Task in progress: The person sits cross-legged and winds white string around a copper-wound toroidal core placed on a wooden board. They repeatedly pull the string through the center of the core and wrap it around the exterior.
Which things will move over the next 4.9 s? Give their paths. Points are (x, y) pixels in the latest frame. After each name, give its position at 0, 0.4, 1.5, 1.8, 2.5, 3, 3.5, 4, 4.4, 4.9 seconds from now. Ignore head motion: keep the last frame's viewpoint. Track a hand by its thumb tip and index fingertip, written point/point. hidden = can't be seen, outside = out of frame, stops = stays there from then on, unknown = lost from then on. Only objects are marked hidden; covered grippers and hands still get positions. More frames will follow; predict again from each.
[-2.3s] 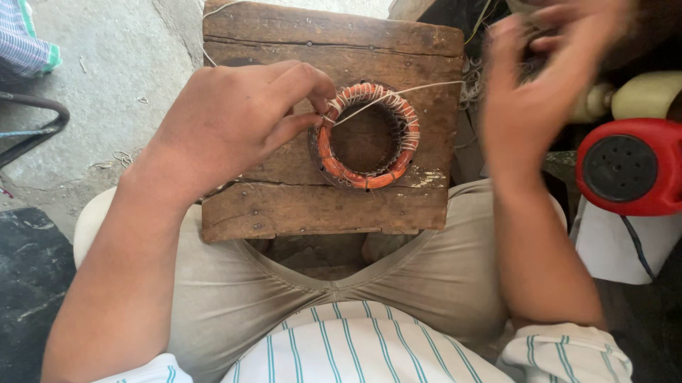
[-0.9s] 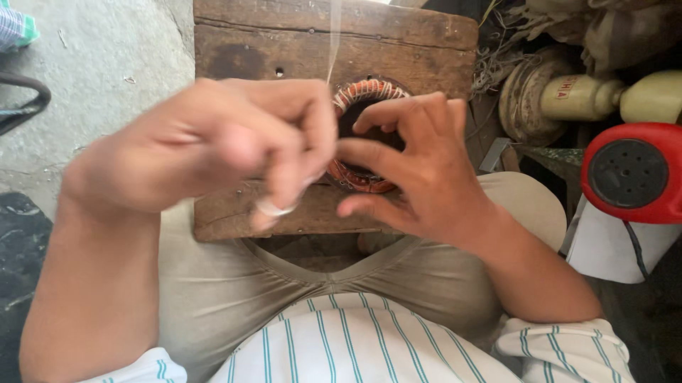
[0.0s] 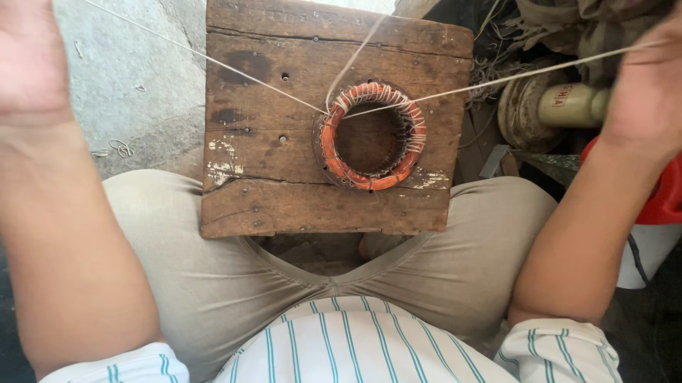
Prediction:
white string: (410, 101) (396, 105) (362, 107) (404, 85) (402, 101) (379, 104) (410, 89) (372, 106) stops
left hand: outside/(79, 3) outside (306, 108)/(288, 98) (303, 107)/(286, 97) (303, 108)/(285, 95) (300, 113)/(283, 97) (304, 110)/(292, 89) (324, 98)/(330, 91) (323, 102)/(325, 94) (331, 108)/(327, 88)
right hand: outside (455, 80)/(470, 57) (372, 118)/(381, 86) (516, 43)/(522, 44) (467, 77)/(474, 78) (407, 114)/(424, 81) (582, 29)/(590, 16) (417, 94)/(429, 94) (431, 89)/(428, 80) (427, 116)/(418, 84)

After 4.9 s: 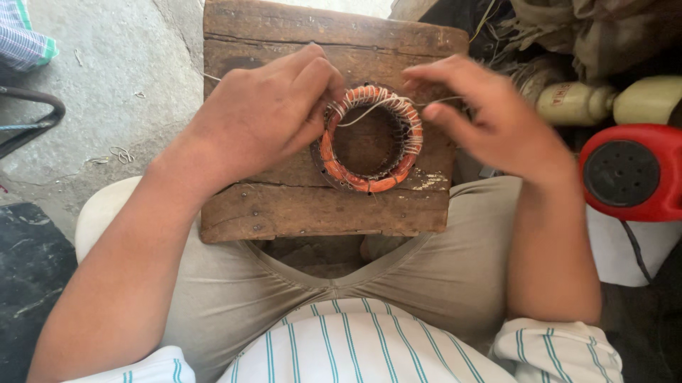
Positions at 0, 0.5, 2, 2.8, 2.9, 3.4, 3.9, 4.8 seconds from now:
white string: (375, 106) (328, 114) (372, 112) (372, 102) (356, 108) (415, 85) (367, 101) (379, 95)
left hand: (329, 108)/(325, 88) (320, 125)/(315, 110) outside (304, 100)/(299, 89) (311, 103)/(306, 90) (300, 100)/(294, 93) (306, 102)/(308, 78) (316, 96)/(314, 85)
right hand: (427, 114)/(417, 82) (563, 11)/outside (416, 100)/(435, 75) (418, 107)/(434, 77) (372, 123)/(379, 96) outside (403, 94)/(411, 89) (430, 81)/(442, 79)

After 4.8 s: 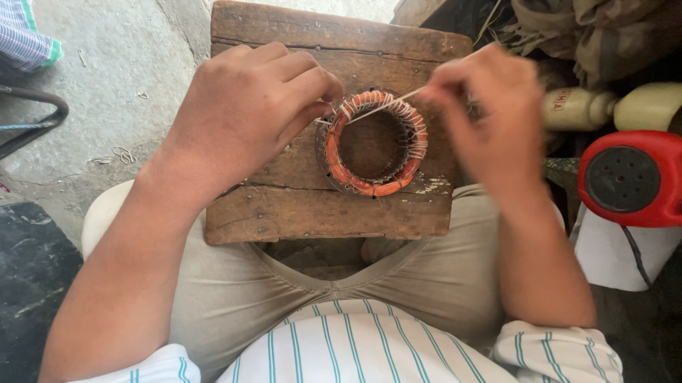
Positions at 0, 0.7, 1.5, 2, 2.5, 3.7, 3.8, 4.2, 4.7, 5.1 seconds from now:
white string: (386, 104) (371, 110) (352, 110) (382, 154) (327, 107) (368, 112) (365, 112) (407, 93) (364, 112) (409, 97)
left hand: (324, 105)/(323, 95) (337, 109)/(332, 104) (356, 100)/(337, 95) (247, 36)/(245, 126) unknown
right hand: (437, 91)/(448, 89) (395, 118)/(402, 100) (366, 138)/(375, 109) (529, 236)/(498, 213) (544, 44)/(544, 15) (376, 119)/(385, 99) (377, 108)/(387, 99) outside (374, 108)/(383, 99) (526, 64)/(533, 65)

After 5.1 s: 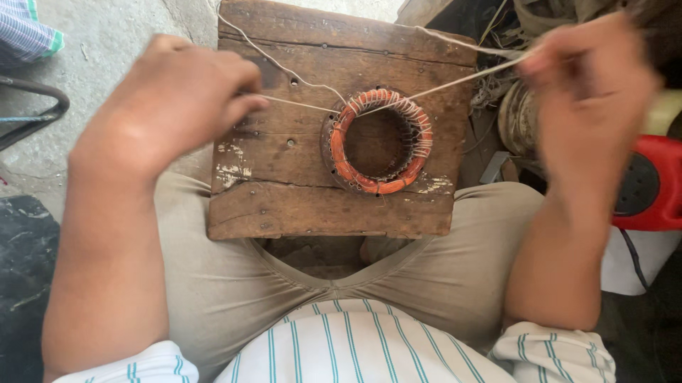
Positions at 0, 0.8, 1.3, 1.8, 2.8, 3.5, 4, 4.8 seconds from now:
white string: (416, 95) (386, 107) (388, 109) (414, 89) (385, 106) (351, 77) (362, 109) (347, 114)
left hand: (263, 107)/(246, 99) (283, 88)/(263, 79) (295, 109)/(272, 95) (296, 107)/(265, 97) (315, 115)/(296, 102) (325, 94)/(333, 88) (353, 99)/(343, 92) (353, 69)/(330, 119)
right hand: (535, 63)/(542, 65) (426, 94)/(440, 94) (441, 99)/(460, 75) (553, 1)/outside (428, 98)/(449, 75) (423, 91)/(424, 80) (370, 124)/(374, 102) (356, 145)/(363, 116)

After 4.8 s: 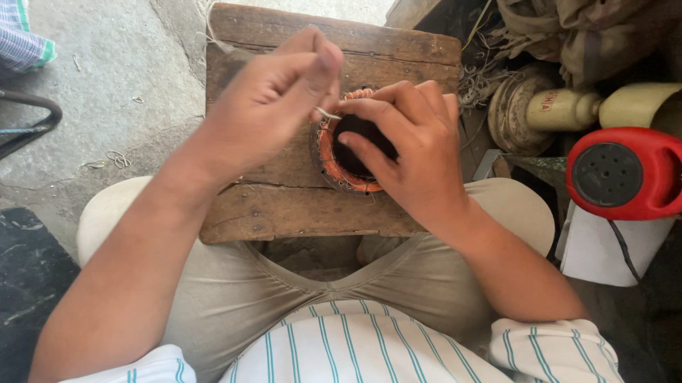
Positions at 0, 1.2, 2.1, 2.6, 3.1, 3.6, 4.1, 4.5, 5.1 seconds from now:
white string: (327, 113) (349, 118) (264, 139) (404, 113) (368, 120) (396, 95) (331, 88) (346, 76) (343, 107)
left hand: (330, 69)/(313, 119) (304, 69)/(286, 52) outside unknown
right hand: (341, 144)/(346, 115) (365, 118)/(370, 111) (354, 222)/(343, 159) (593, 39)/(577, 37) (421, 93)/(439, 69) (593, 23)/(596, 20) (370, 126)/(370, 114) (355, 134)/(360, 122) (353, 130)/(355, 109)

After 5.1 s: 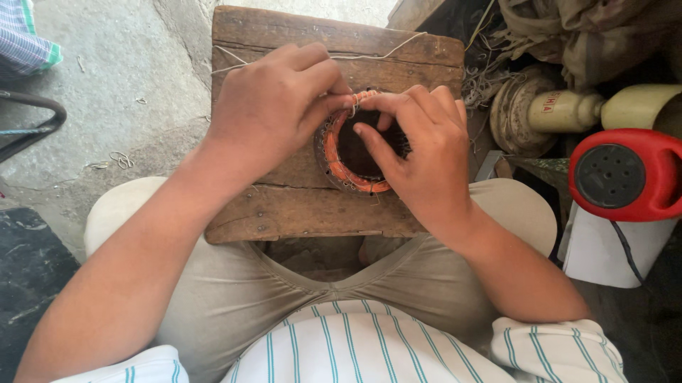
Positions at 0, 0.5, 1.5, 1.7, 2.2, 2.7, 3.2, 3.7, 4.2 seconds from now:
white string: (354, 103) (346, 112) (327, 94) (325, 91) (410, 85) (363, 107) (393, 100) (400, 88) (361, 106)
left hand: (347, 97)/(328, 90) (355, 92)/(334, 107) unknown
right hand: (362, 128)/(365, 106) (342, 156)/(360, 109) (509, 37)/(519, 8) (397, 110)/(410, 85) outside (384, 105)/(398, 98) (517, 41)/(543, 21) (560, 14)/(564, 16) (386, 105)/(400, 95)

